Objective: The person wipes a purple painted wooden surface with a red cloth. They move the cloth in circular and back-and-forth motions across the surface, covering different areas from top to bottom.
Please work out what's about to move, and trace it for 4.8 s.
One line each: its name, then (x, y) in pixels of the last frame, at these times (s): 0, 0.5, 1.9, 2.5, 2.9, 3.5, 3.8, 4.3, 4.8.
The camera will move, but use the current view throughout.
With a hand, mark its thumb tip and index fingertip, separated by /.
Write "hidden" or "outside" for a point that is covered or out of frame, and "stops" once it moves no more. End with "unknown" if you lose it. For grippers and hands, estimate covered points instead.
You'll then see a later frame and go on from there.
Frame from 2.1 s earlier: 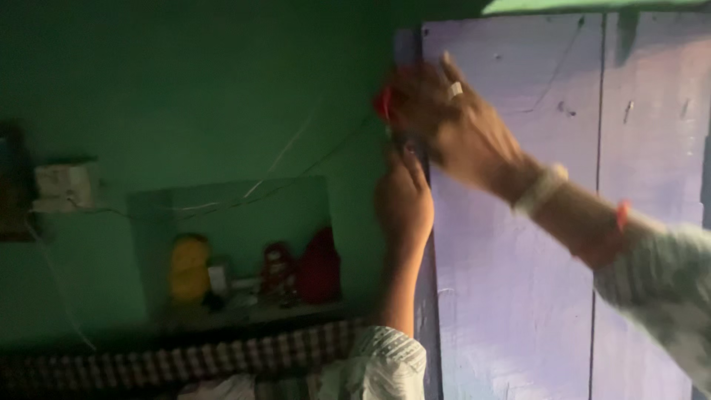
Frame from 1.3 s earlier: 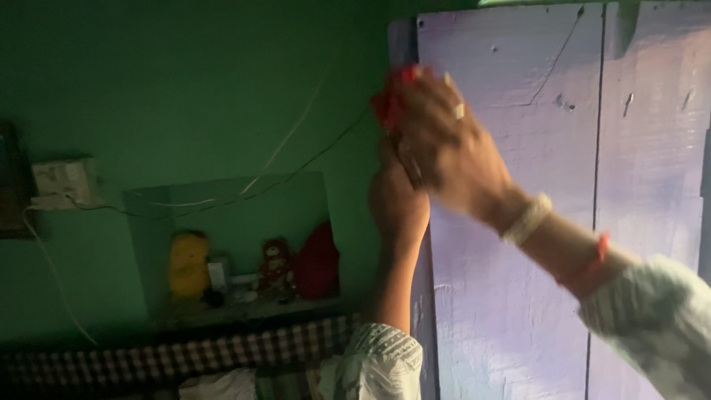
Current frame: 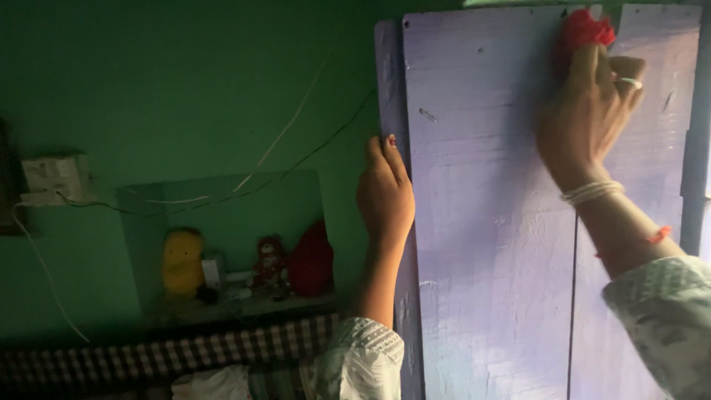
red cloth: (584, 36) (499, 88) (468, 209) (427, 212) (433, 99) (432, 96) (444, 251) (400, 146) (414, 65)
purple wooden window shutter: (542, 284) (540, 289) (539, 286) (533, 282) (529, 276) (530, 276) (527, 279) (532, 278) (533, 276)
left hand: (389, 141)/(395, 152) (386, 147)/(390, 153) (388, 144)/(392, 150) (386, 143)/(387, 151) (384, 146)/(385, 152) (386, 146)/(376, 134) (382, 146)/(383, 145) (379, 148)/(387, 142) (379, 144)/(390, 150)
right hand: (571, 82)/(576, 43) (479, 117)/(489, 127) (473, 232)/(464, 214) (435, 246)/(421, 195) (447, 109)/(442, 88) (472, 127)/(443, 106) (463, 268)/(428, 278) (417, 201)/(395, 173) (427, 123)/(418, 81)

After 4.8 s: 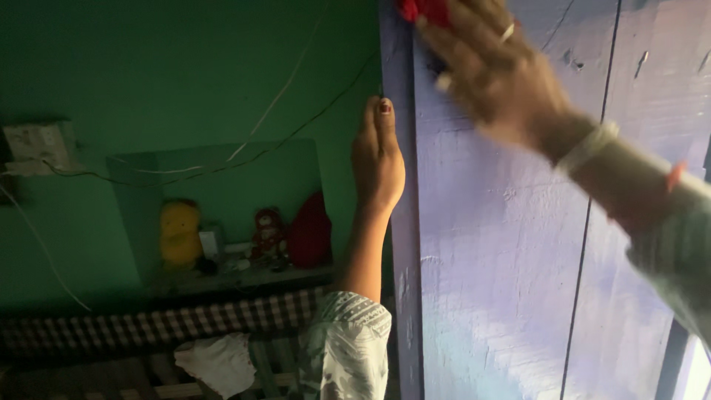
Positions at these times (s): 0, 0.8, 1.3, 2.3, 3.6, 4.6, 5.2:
red cloth: (424, 10) (427, 159) (446, 157) (703, 2) outside outside outside
purple wooden window shutter: (544, 244) (547, 246) (546, 247) (539, 241) (528, 243) (518, 231) (524, 232)
left hand: (383, 104)/(395, 111) (382, 104)/(395, 106) (383, 99)/(393, 119) (396, 71)/(367, 44) (481, 32)/outside (515, 21)/outside (513, 29)/outside
right hand: (437, 79)/(429, 29) (432, 213)/(414, 169) (455, 209)/(450, 170) (648, 61)/outside (615, 39)/outside (661, 6)/outside outside

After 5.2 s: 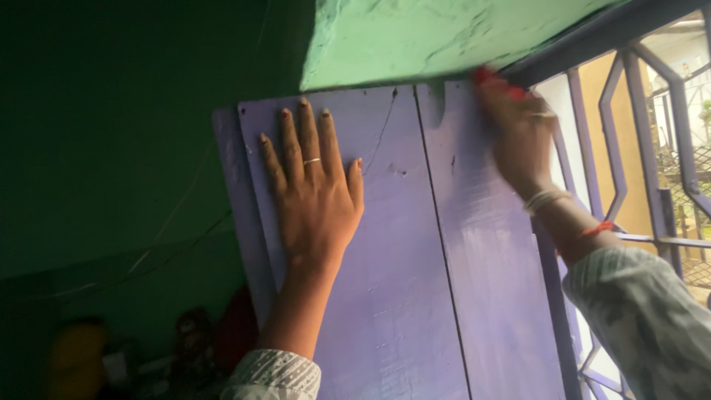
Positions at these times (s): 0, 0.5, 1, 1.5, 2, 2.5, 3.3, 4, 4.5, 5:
red cloth: (497, 84) (503, 134) (486, 152) (477, 174) (445, 191) (437, 221) (517, 196) (490, 185) (480, 187) (517, 199)
purple wooden window shutter: (402, 339) (405, 335) (410, 313) (412, 302) (410, 299) (409, 297) (411, 297) (409, 301) (416, 315) (412, 314)
left hand: (356, 161)/(319, 115) (362, 178)/(336, 133) (367, 193)/(342, 147) (365, 197)/(341, 152) (365, 196)/(340, 152) (363, 195)/(339, 151) (365, 199)/(343, 156) (367, 207)/(345, 162) (389, 271)/(369, 222) (385, 269)/(364, 220)
right hand: (510, 117)/(480, 81) (516, 167)/(488, 133) (506, 176)/(483, 147) (487, 205)/(472, 173) (438, 246)/(440, 197) (440, 289)/(432, 230) (495, 227)/(509, 188) (464, 218)/(474, 176) (446, 225)/(460, 183) (489, 223)/(504, 184)

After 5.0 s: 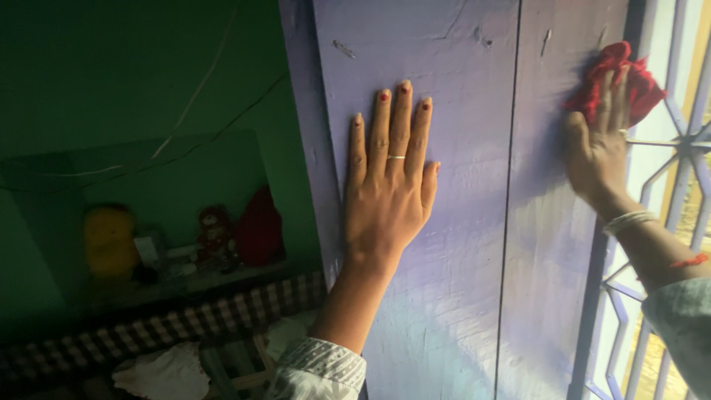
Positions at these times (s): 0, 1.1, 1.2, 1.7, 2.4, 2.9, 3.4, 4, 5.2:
red cloth: (617, 87) (398, 123) (358, 145) (349, 118) (341, 110) (330, 120) (347, 173) (346, 177) (384, 171)
purple wooden window shutter: (464, 211) (476, 223) (473, 214) (474, 215) (463, 213) (459, 217) (466, 217) (463, 212) (462, 212)
left hand: (440, 160)/(424, 97) (300, 157)/(304, 150) (315, 168)/(310, 151) (278, 175)/(332, 163) (257, 190)/(342, 194) (267, 206)/(327, 188) (291, 216)/(313, 211) (282, 214)/(287, 208) (315, 199)/(319, 192)
right hand: (568, 116)/(604, 66) (355, 228)/(371, 142) (333, 272)/(326, 183) (332, 216)/(330, 139) (316, 204)/(321, 136) (320, 205)/(310, 139) (348, 259)/(322, 196) (347, 258)/(321, 202) (385, 225)/(366, 179)

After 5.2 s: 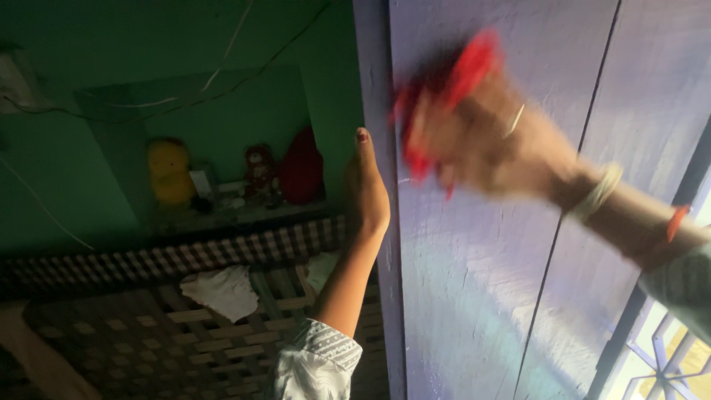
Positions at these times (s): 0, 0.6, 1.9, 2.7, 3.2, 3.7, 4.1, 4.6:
red cloth: (444, 98) (540, 87) (498, 147) (540, 147) (639, 104) (682, 90) (558, 138) (666, 99)
left hand: (361, 131)/(363, 124) (376, 116)/(383, 132) (378, 119)/(382, 130) (375, 123)/(381, 137) (376, 123)/(377, 138) (374, 124)/(380, 135) (375, 127)/(376, 141) (372, 139)/(377, 153)
right hand: (441, 162)/(422, 108) (505, 166)/(510, 111) (464, 214)/(473, 165) (494, 210)/(508, 161) (579, 142)/(625, 92) (618, 136)/(657, 81) (498, 199)/(507, 148) (611, 137)/(653, 87)

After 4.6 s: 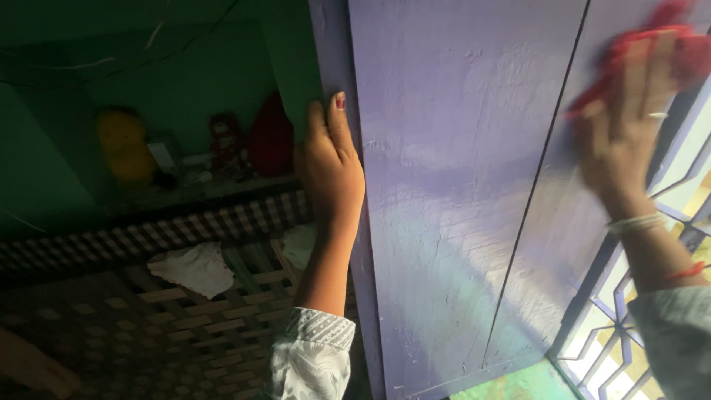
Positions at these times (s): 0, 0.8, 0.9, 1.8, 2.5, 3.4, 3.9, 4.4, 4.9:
red cloth: (647, 58) (621, 102) (664, 113) (552, 48) (400, 105) (402, 119) (399, 130) (402, 150) (389, 185)
purple wooden window shutter: (505, 104) (505, 106) (505, 108) (497, 106) (480, 110) (471, 112) (469, 113) (473, 114) (476, 118)
left hand: (339, 101)/(346, 118) (333, 112)/(345, 124) (333, 110)/(344, 122) (324, 106)/(338, 126) (330, 96)/(348, 102) (324, 100)/(344, 112) (322, 102)/(346, 119) (327, 103)/(345, 122) (327, 104)/(344, 109)
right hand: (588, 99)/(634, 44) (565, 142)/(602, 91) (602, 132)/(656, 91) (487, 94)/(520, 31) (367, 177)/(355, 134) (368, 171)/(349, 129) (354, 178)/(349, 139) (333, 202)/(355, 162) (364, 221)/(357, 216)

